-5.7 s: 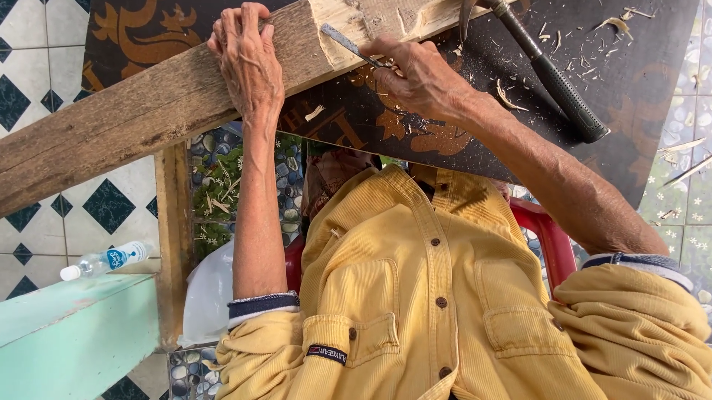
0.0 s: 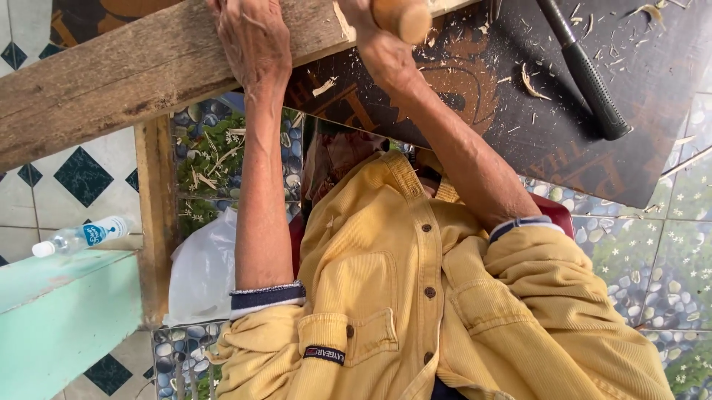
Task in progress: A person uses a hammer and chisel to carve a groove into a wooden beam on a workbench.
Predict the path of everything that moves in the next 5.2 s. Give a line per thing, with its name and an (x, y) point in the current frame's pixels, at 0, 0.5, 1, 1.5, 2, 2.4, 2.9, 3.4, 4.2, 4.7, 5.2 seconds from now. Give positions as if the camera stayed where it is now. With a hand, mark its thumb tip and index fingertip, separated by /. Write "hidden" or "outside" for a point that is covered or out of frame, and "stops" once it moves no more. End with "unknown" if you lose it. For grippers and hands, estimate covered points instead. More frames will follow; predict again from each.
wooden-handled chisel: (387, 11) (389, 14) (390, 17) (393, 21) outside outside hidden hidden (461, 19) (453, 41) (467, 29)
left hand: outside outside outside outside outside/(265, 3) outside outside outside outside outside outside

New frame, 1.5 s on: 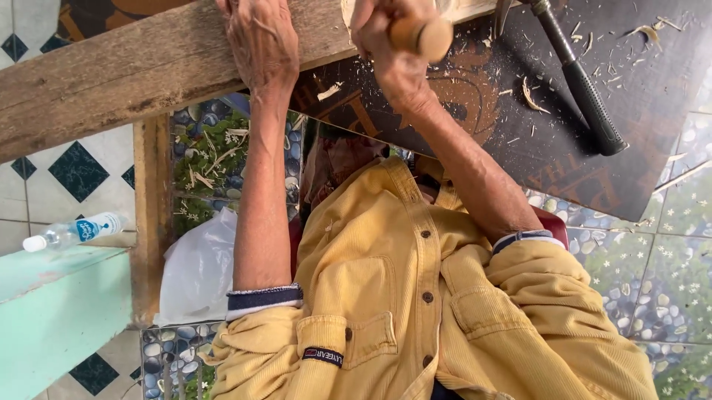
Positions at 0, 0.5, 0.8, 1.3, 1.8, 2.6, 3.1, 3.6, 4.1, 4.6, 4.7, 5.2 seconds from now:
wooden-handled chisel: (403, 31) (412, 7) outside hidden hidden (469, 31) (460, 53) (475, 42) (426, 8) (383, 26) (381, 23) (385, 17)
left hand: outside outside/(277, 8) outside outside outside outside outside outside stops
right hand: (372, 12)/(364, 26) outside/(395, 22) outside/(412, 11) unknown

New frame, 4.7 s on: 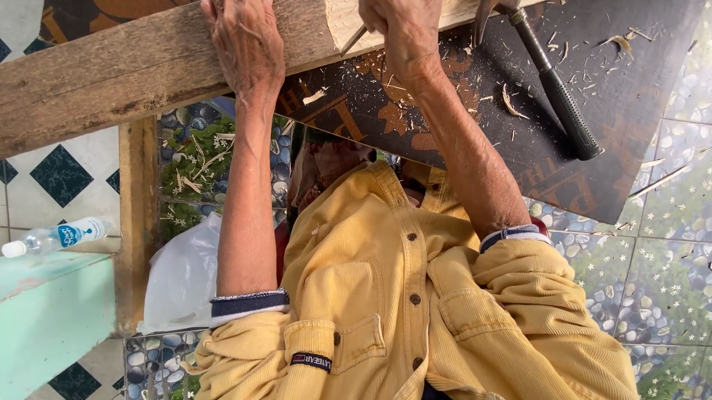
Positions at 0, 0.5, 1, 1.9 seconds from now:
wooden-handled chisel: (368, 27) (372, 21) (446, 9) outside
right hand: outside/(381, 22) outside/(401, 8) outside/(420, 28) outside/(390, 5)

